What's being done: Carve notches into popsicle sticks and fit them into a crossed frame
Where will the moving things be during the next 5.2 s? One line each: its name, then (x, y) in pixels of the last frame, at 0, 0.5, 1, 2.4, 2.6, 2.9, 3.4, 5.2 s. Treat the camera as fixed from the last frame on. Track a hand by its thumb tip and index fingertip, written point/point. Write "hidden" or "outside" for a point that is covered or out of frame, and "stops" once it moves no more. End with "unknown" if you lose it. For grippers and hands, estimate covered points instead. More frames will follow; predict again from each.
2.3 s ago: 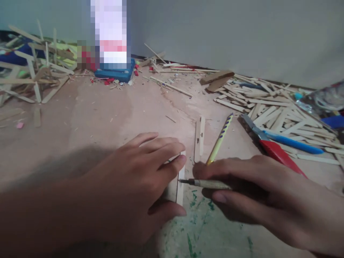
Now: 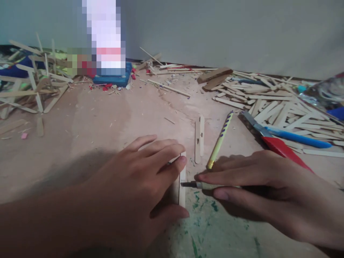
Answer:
right hand: (222, 210)/(200, 196) (224, 209)/(199, 182) (229, 198)/(216, 188) (223, 195)/(201, 181) (221, 202)/(200, 182) (223, 199)/(203, 190) (220, 200)/(209, 198) (223, 183)/(207, 179)

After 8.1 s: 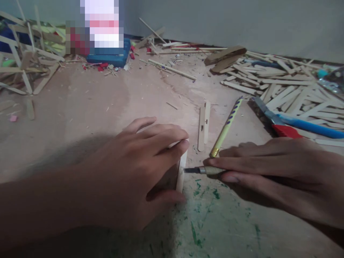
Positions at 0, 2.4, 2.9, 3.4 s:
popsicle stick with pencil marks: (181, 171) (176, 167) stops
left hand: (182, 188)/(189, 149) (164, 162)/(162, 175) (164, 163)/(164, 174) (165, 162)/(167, 174)

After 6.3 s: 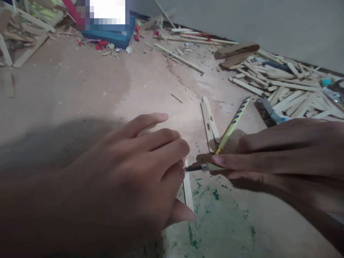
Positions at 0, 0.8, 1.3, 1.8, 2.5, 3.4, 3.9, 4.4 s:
left hand: (192, 199)/(178, 169) (197, 215)/(171, 175) (197, 206)/(172, 171) (194, 205)/(176, 169) (196, 203)/(180, 163) (196, 209)/(181, 162) (194, 203)/(182, 160) (170, 156)/(184, 158)

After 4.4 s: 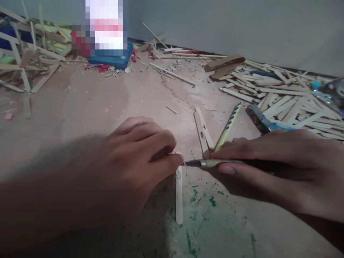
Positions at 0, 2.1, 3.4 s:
small carving knife: hidden (223, 128) (209, 145)
popsicle stick with pencil marks: (179, 188) (200, 160) hidden
left hand: (165, 164)/(179, 166) (174, 170)/(175, 176) (183, 175)/(181, 173)

